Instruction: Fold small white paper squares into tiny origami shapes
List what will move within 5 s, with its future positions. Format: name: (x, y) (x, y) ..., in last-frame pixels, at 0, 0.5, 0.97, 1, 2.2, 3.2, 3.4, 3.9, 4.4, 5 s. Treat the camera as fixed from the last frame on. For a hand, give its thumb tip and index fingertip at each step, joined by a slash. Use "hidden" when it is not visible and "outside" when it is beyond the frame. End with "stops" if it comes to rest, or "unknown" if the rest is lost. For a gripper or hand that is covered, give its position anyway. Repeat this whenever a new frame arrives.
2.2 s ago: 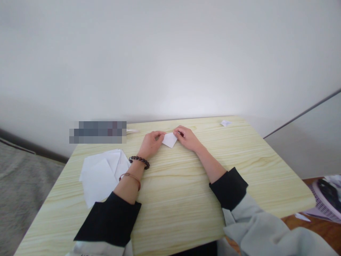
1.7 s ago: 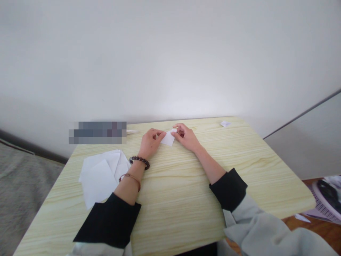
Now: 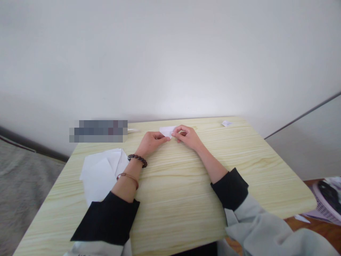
right hand: (172, 135)/(174, 135) (172, 136)/(172, 136) (172, 136)/(172, 136) (172, 137)/(172, 135) (172, 135)/(174, 136) (171, 134)/(174, 136) (171, 135)/(174, 136) (171, 137)/(174, 138) (170, 136)/(173, 138) (172, 135)/(174, 126)

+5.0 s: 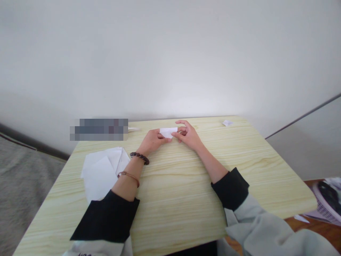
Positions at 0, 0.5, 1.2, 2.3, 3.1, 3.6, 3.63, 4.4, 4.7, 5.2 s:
left hand: (172, 140)/(169, 136) (172, 141)/(168, 136) (172, 137)/(171, 136) (172, 138)/(171, 138) (170, 139)/(171, 141) (172, 138)/(172, 135) (172, 138)/(172, 135) (166, 136)/(166, 131) stops
right hand: (172, 134)/(175, 125) (170, 136)/(176, 139) (172, 132)/(177, 139) (172, 132)/(177, 140) (172, 132)/(179, 139) (171, 134)/(177, 140) (171, 134)/(177, 140) (172, 135)/(170, 132) stops

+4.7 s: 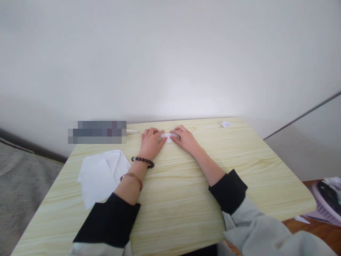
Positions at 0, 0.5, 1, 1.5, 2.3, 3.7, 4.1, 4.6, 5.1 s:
left hand: (166, 138)/(165, 132) (166, 138)/(165, 133) (166, 138)/(166, 134) (167, 138)/(168, 135) (164, 140)/(167, 139) (167, 139)/(167, 136) (167, 139)/(166, 134) (167, 140)/(167, 133) (170, 138)/(170, 137)
right hand: (171, 137)/(169, 133) (172, 137)/(170, 134) (172, 137)/(170, 133) (171, 137)/(170, 135) (172, 140)/(169, 139) (174, 137)/(173, 133) (174, 138)/(173, 134) (174, 139)/(173, 139) (172, 140)/(171, 140)

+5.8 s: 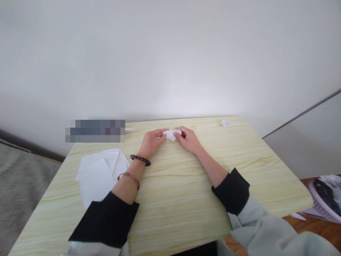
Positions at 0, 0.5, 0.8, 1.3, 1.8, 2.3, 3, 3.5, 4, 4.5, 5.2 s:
right hand: (174, 134)/(173, 134) (173, 135)/(173, 135) (172, 135)/(176, 140) (175, 134)/(172, 139) (177, 135)/(172, 136) (174, 133)/(173, 133) (174, 134)/(174, 134) (174, 134)/(171, 134) (174, 134)/(171, 134) (175, 135)/(169, 134) (177, 137)/(167, 140)

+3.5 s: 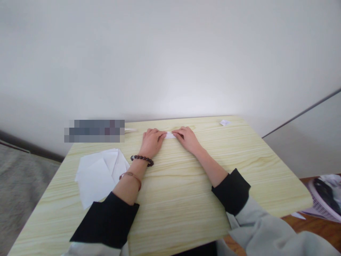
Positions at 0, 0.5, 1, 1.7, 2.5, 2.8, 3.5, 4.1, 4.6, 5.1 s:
right hand: (174, 134)/(171, 134) (174, 134)/(171, 134) (175, 135)/(169, 134) (177, 137)/(167, 140) (182, 136)/(173, 140) (184, 136)/(175, 140) (177, 137)/(172, 136) (173, 137)/(170, 136) stops

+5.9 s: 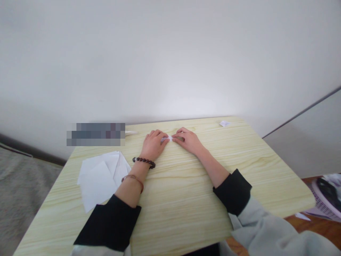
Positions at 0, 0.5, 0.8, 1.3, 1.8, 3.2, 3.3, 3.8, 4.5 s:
right hand: (173, 139)/(171, 138) (175, 137)/(176, 138) (176, 135)/(176, 138) (174, 138)/(174, 137) (173, 138)/(172, 138) (176, 133)/(175, 134) (176, 133)/(175, 134) (176, 133)/(174, 135) (173, 137)/(172, 139)

